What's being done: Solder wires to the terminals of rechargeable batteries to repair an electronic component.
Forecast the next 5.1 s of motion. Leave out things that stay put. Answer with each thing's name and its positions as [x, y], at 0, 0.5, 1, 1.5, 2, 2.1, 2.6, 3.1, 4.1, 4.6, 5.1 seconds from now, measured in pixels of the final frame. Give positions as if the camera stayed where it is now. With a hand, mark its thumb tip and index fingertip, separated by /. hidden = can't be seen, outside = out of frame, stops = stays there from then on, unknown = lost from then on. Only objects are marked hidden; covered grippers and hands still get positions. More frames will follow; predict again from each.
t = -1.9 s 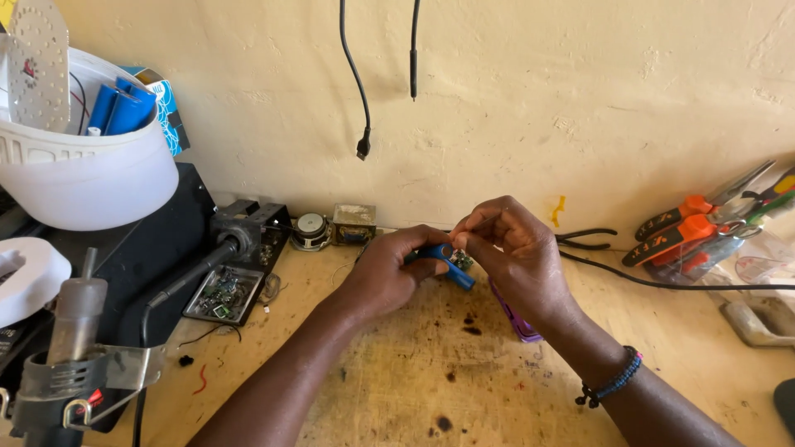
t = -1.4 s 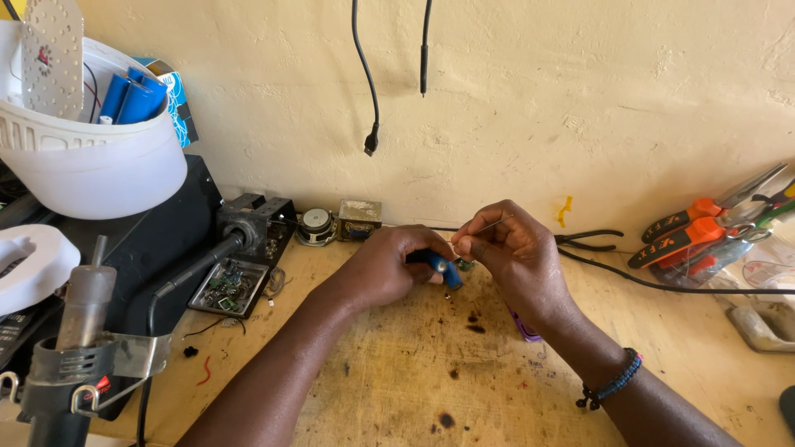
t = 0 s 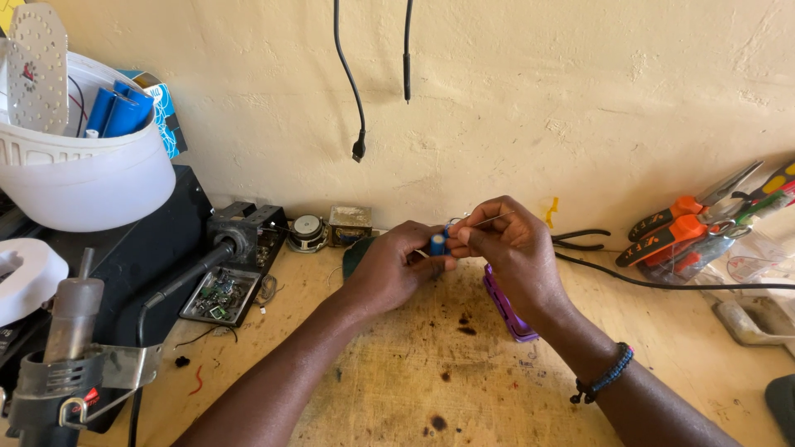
thin metal needle tool: [484, 222] [485, 219] [485, 222] [482, 222] [470, 228] [469, 228] hidden hidden hidden hidden hidden
left hand: [456, 258]/[456, 234] [448, 284]/[446, 230] [457, 279]/[449, 223] [457, 274]/[447, 241] [448, 276]/[444, 249] [451, 278]/[446, 249] [457, 278]/[451, 252] [455, 279]/[450, 250] [452, 282]/[448, 253] [453, 288]/[449, 260] [453, 289]/[447, 260]
right hand: [460, 229]/[468, 223] [464, 228]/[472, 222] [463, 230]/[468, 223] [459, 230]/[465, 223] [450, 241]/[459, 226] [450, 241]/[458, 226] [440, 244]/[447, 233] stops

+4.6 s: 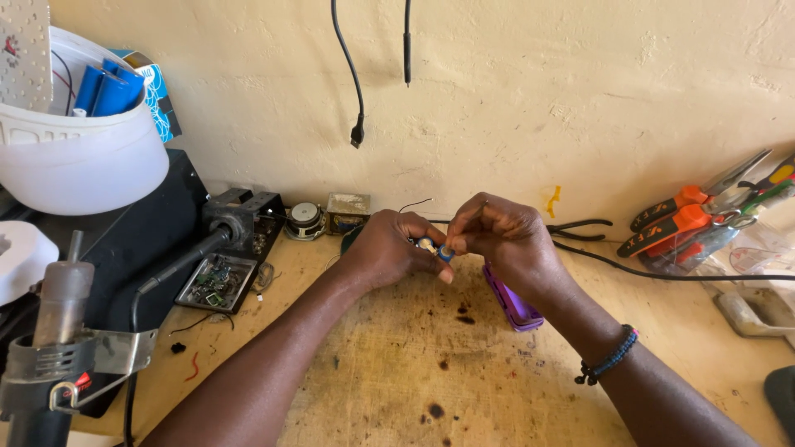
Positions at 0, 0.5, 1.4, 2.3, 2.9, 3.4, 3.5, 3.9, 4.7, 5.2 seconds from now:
pair of blue rechargeable batteries: [439, 251] [438, 249] [438, 248] [430, 239] [439, 250] [437, 251] [441, 253] [439, 260] [438, 269] [470, 262]
thin metal needle tool: hidden hidden hidden [478, 190] [502, 227] [544, 277] [560, 267] stops
small green circuit board with wires: hidden hidden hidden [406, 255] hidden hidden hidden [407, 257] [422, 247] [431, 241]
left hand: [455, 279]/[451, 250] [454, 280]/[449, 251] [453, 281]/[449, 248] [451, 234]/[450, 210] [462, 277]/[459, 238] [451, 281]/[455, 241] [451, 273]/[455, 237] [445, 241]/[443, 209] [440, 235]/[451, 227] [354, 138]/[362, 145]
right hand: [444, 239]/[445, 229] [445, 234]/[447, 226] [439, 238]/[444, 230] [462, 206]/[469, 195] [509, 229]/[498, 224] [549, 264]/[545, 267] [526, 248]/[516, 238] [453, 275]/[455, 253] [466, 282]/[462, 263] [460, 244]/[451, 237]

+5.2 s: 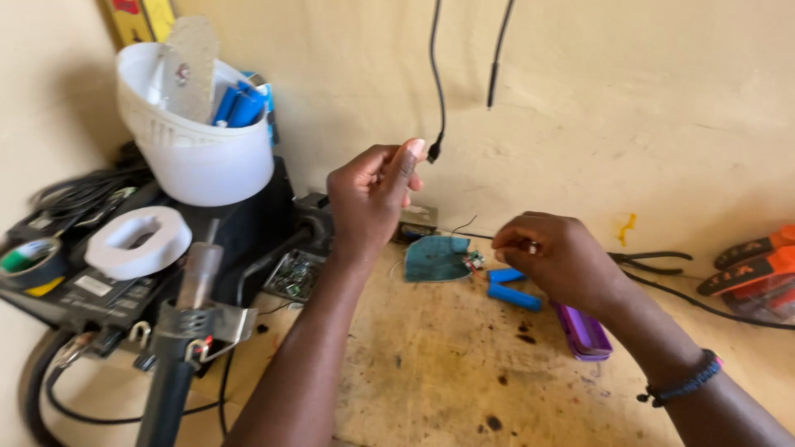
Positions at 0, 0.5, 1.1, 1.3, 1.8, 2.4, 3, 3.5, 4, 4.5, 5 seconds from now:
small coil of solder wire: [330, 269] [330, 269] [389, 195] [408, 171] [485, 202] [498, 227] [502, 228] [524, 234] [550, 241] [581, 249] [597, 265]
black corded soldering iron: [281, 251] [281, 251] [281, 251] [281, 251] [281, 251] [284, 244] [339, 258] [583, 195] [529, 194] [734, 235] [666, 243]
left hand: [417, 147]/[422, 154] [529, 259]/[512, 275] [510, 259]/[492, 267] [479, 215]/[470, 232] [462, 200]/[462, 180] [483, 224]/[484, 208] [493, 236]/[490, 218] [500, 232]/[492, 225] [479, 226]/[473, 245] [523, 252]/[532, 226] [532, 257]/[534, 238]
right hand: [503, 256]/[494, 248] [416, 224]/[403, 219] [367, 231]/[378, 230] [440, 176]/[434, 159] [474, 204]/[465, 194] [292, 254]/[281, 216] [318, 228]/[297, 222] [430, 197]/[417, 189] [420, 221]/[406, 218] [632, 225]/[644, 224] [574, 266]/[554, 252]

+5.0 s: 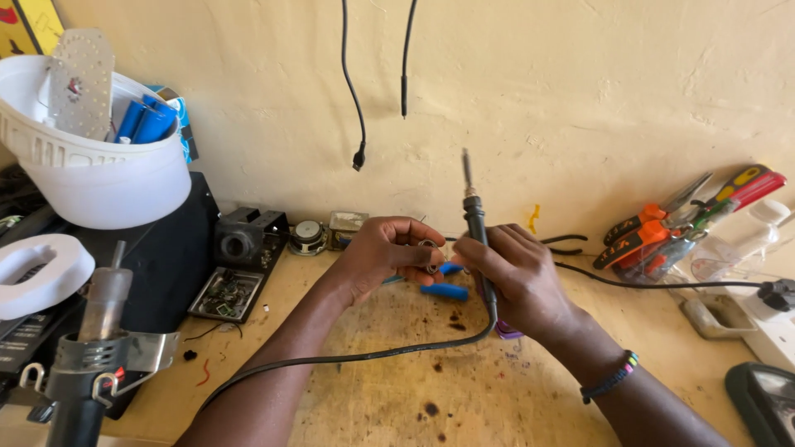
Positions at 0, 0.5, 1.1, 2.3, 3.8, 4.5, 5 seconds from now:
pair of blue rechargeable batteries: [445, 286] [445, 286] [451, 285] [423, 281] [414, 285] [412, 281] [414, 276]
small coil of solder wire: [429, 255] [394, 259] hidden hidden [383, 264] [379, 268] [376, 271]
black corded soldering iron: [477, 230] [479, 222] [514, 217] [501, 219] [440, 250] [441, 249] [447, 244]
left hand: [439, 257]/[443, 239] [412, 243]/[417, 240] [453, 306]/[454, 285] [413, 280]/[416, 264] [412, 287]/[414, 270] [404, 259]/[401, 258] [407, 251]/[407, 263]
right hand: [467, 261]/[452, 250] [467, 254]/[458, 255] [500, 254]/[484, 202] [482, 223]/[475, 210] [421, 283]/[417, 246] [421, 277]/[418, 242] [428, 270]/[423, 238]

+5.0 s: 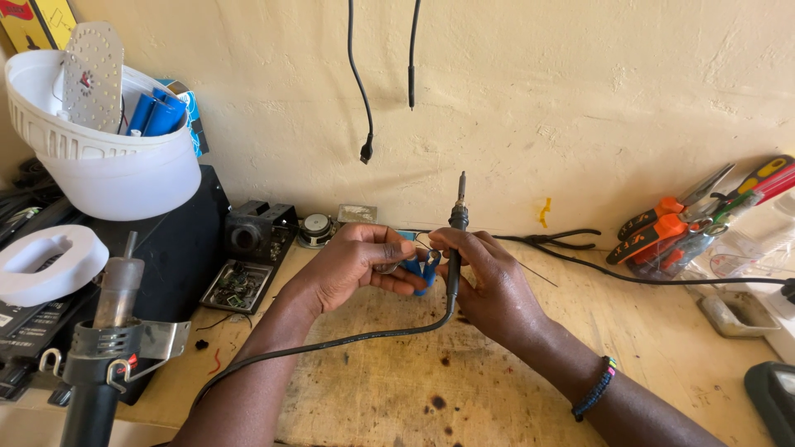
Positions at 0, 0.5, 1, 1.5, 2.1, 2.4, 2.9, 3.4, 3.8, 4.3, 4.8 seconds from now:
black corded soldering iron: [457, 238] [458, 238] [462, 233] [460, 230] [460, 229] [460, 229] [476, 235] [502, 151] [487, 182] [481, 190] [472, 191]
left hand: [416, 246]/[417, 257] [405, 247]/[403, 255] [417, 248]/[418, 254] [421, 253]/[422, 256] [423, 250]/[425, 253] [421, 252]/[423, 256] [422, 258]/[418, 262] stops
right hand: [438, 266]/[433, 232] [443, 260]/[435, 234] [451, 260]/[435, 241] [447, 256]/[434, 245] [445, 260]/[431, 251] [444, 261]/[430, 251] [447, 255]/[442, 219] [494, 133]/[475, 159] [489, 143]/[467, 180] [483, 149]/[467, 186] [463, 157]/[462, 193]

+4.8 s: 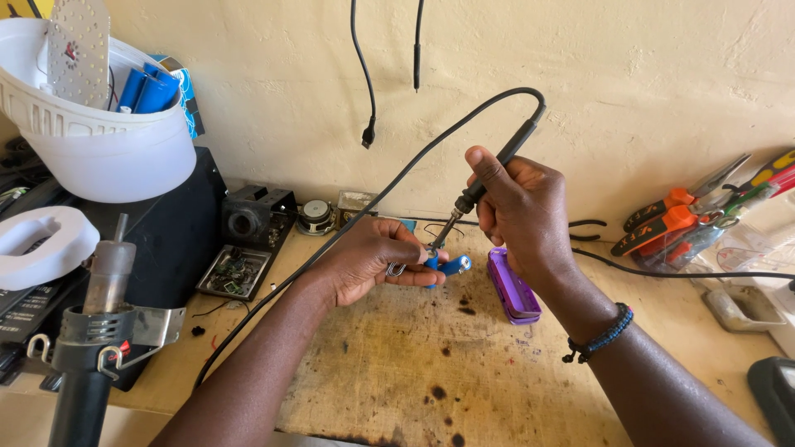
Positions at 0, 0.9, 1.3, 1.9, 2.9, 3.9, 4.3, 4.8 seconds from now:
black corded soldering iron: [482, 184] [481, 185] [474, 188] [566, 117] [502, 182] [489, 189] stops
right hand: [474, 147]/[471, 185] [460, 160]/[468, 194] [453, 166]/[457, 175] [560, 112]/[579, 117] [491, 159]/[512, 156] [470, 179]/[488, 178] stops

